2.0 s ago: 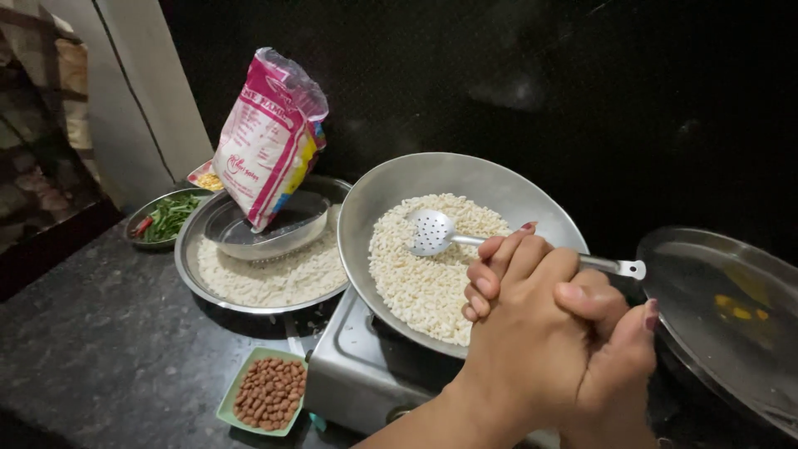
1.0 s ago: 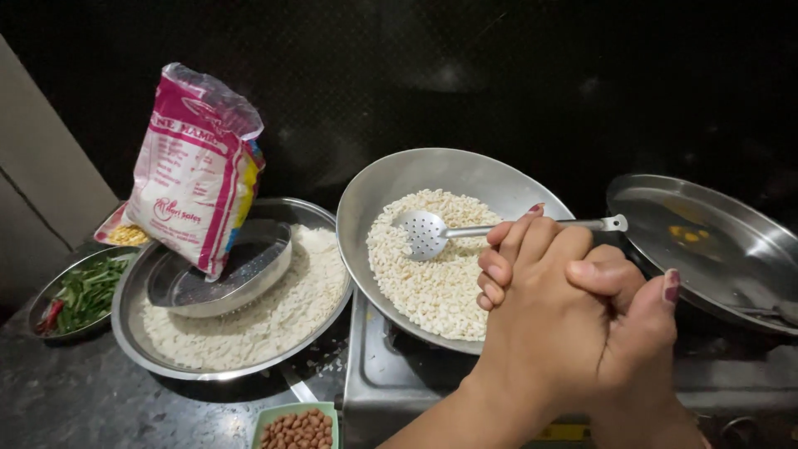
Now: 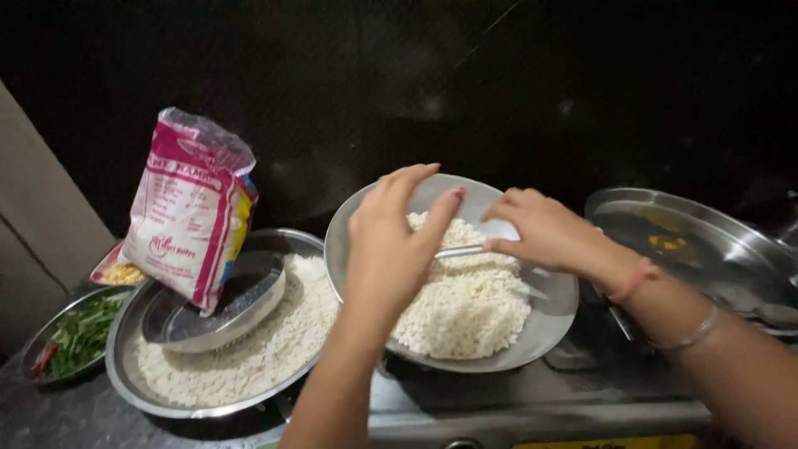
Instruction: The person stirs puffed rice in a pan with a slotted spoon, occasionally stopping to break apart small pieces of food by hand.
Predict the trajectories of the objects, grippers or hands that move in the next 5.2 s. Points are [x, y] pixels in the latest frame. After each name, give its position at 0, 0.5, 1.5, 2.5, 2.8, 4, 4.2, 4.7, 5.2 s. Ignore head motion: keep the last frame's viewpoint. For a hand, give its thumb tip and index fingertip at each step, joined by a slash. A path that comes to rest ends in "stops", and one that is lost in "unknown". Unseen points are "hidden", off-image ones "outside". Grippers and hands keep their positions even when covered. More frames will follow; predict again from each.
steel slotted spoon: [476, 249] [515, 197] [519, 217] [498, 230] [515, 227] [530, 171] [527, 175] [548, 170] [527, 261]
left hand: [460, 197]/[438, 168] [392, 162]/[390, 158] [389, 160]/[391, 158] [388, 168]/[390, 165] [391, 171]/[393, 168] [382, 179]/[386, 177] [386, 181]/[390, 178] [389, 178]/[392, 177] [391, 177]/[392, 175]
right hand: [485, 242]/[482, 217] [531, 209]/[523, 196] [539, 216]/[533, 223] [513, 231]/[505, 237] [539, 218]/[521, 212] [554, 172]/[536, 176] [560, 176]/[535, 173] [570, 178]/[537, 171] [539, 267]/[524, 259]

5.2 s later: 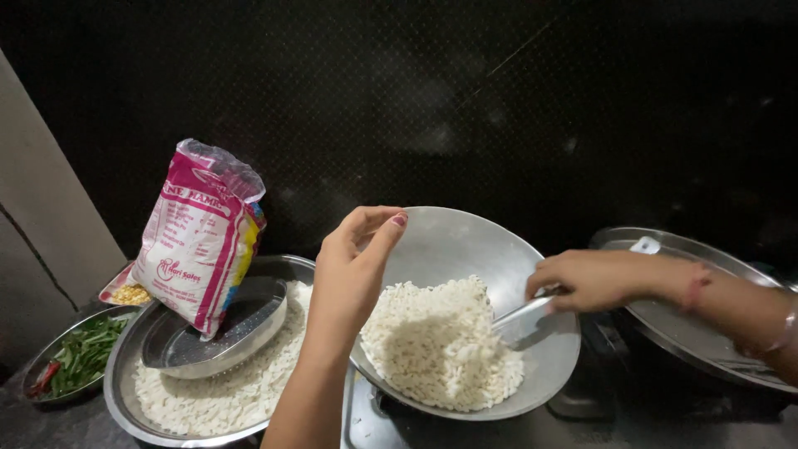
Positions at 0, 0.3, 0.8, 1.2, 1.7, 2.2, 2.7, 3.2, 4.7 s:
steel slotted spoon: [534, 307] [501, 288] [589, 249] [505, 318] [521, 225] [540, 226] [488, 279] [594, 240] [525, 243]
right hand: [546, 311]/[531, 302] [523, 292]/[517, 297] [611, 248]/[591, 239] [523, 322]/[503, 315] [552, 232]/[535, 225] [573, 230]/[535, 220] [515, 280]/[500, 278] [636, 241]/[602, 230] [557, 254]/[534, 241]

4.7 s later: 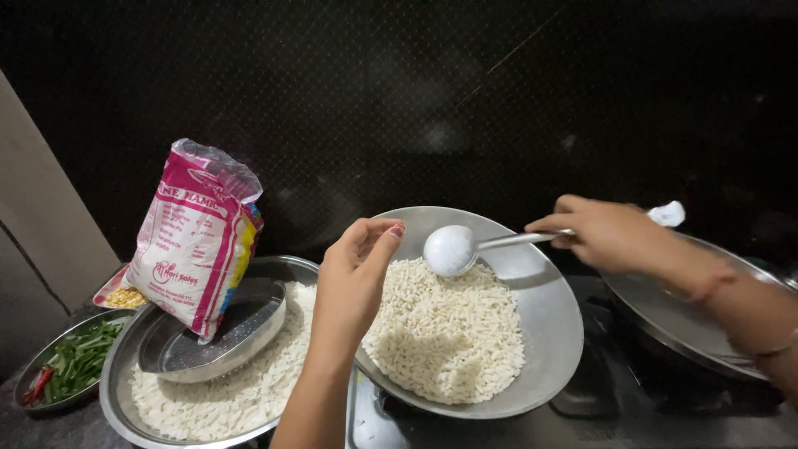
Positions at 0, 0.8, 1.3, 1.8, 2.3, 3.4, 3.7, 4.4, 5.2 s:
steel slotted spoon: [524, 238] [488, 272] [488, 272] [488, 272] [488, 272] [483, 276] [524, 232] [496, 273] [538, 269]
left hand: [395, 231]/[401, 228] [405, 239]/[408, 237] [456, 256]/[452, 258] [479, 272]/[464, 284] [467, 264]/[466, 286] [413, 238]/[414, 238] [437, 300]/[418, 283] [439, 272]/[418, 230] [434, 272]/[418, 237]
right hand: [555, 249]/[531, 236] [475, 332]/[468, 328] [477, 272]/[467, 261] [481, 286]/[475, 271] [504, 268]/[500, 275] [499, 283]/[490, 268] [534, 246]/[527, 233] [514, 275]/[504, 264] [470, 323]/[461, 320]

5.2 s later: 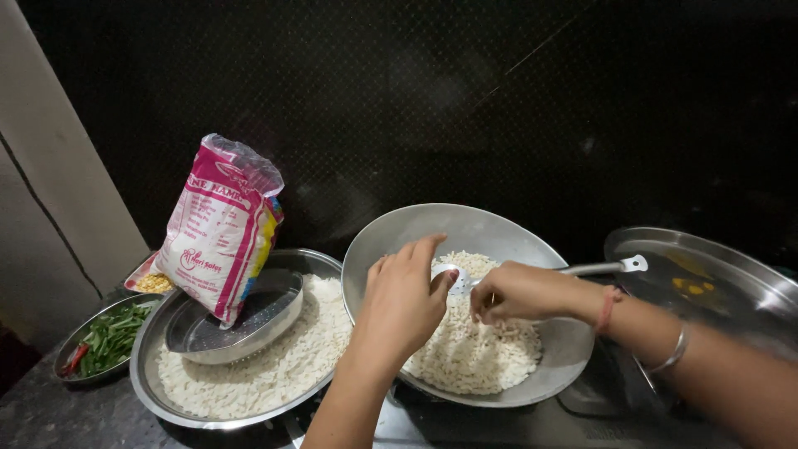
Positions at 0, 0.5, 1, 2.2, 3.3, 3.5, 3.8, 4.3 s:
steel slotted spoon: [561, 272] [505, 272] [553, 278] [525, 328] [496, 230] [466, 262] [543, 260] [563, 256]
left hand: [456, 272]/[440, 236] [450, 273]/[440, 243] [441, 260]/[421, 222] [445, 260]/[421, 221] [430, 256]/[407, 222] [431, 241]/[406, 207] [431, 234]/[407, 202] [439, 240]/[416, 208]
right hand: [488, 325]/[479, 322] [516, 275]/[510, 268] [548, 284]/[541, 271] [536, 329]/[528, 324] [511, 238]/[499, 232] [492, 259]/[460, 258] [561, 266]/[526, 274] [557, 264]/[538, 252]

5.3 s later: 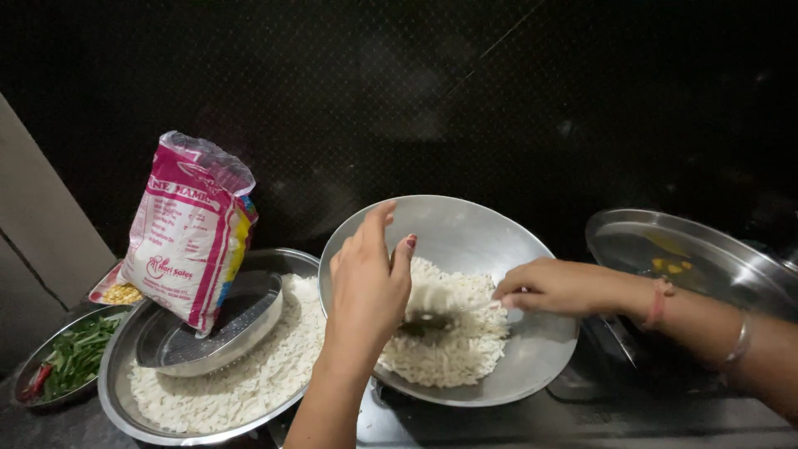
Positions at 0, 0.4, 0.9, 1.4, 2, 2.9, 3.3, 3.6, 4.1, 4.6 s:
steel slotted spoon: [501, 303] [510, 247] [550, 214] [478, 285] [526, 260] [539, 205] [523, 278] [504, 247] [578, 263] [497, 263]
right hand: [509, 305]/[499, 302] [528, 251]/[524, 256] [569, 223]/[541, 205] [500, 293]/[470, 288] [537, 259]/[512, 253] [554, 214]/[539, 206] [518, 287]/[510, 279] [514, 247]/[520, 257] [578, 272]/[564, 262] [509, 263]/[510, 269]

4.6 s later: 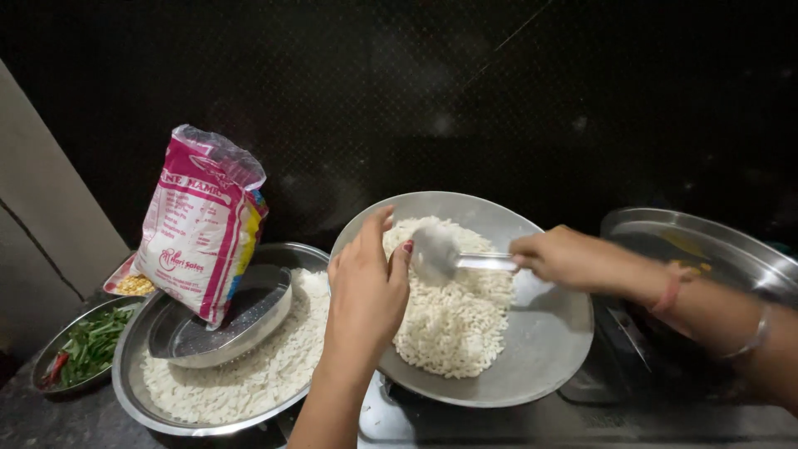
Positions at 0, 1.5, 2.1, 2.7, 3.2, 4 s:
steel slotted spoon: [504, 262] [520, 221] [514, 267] [500, 277] [498, 287] [524, 290]
left hand: [406, 245]/[388, 209] [468, 252]/[484, 245] [480, 268]/[494, 258] [489, 284]/[490, 274] [450, 276]/[464, 254] [446, 272]/[454, 256]
right hand: [516, 262]/[517, 268] [537, 209]/[571, 157] [503, 277]/[502, 260] [505, 288]/[500, 276] [495, 292]/[487, 283] [535, 286]/[533, 273]

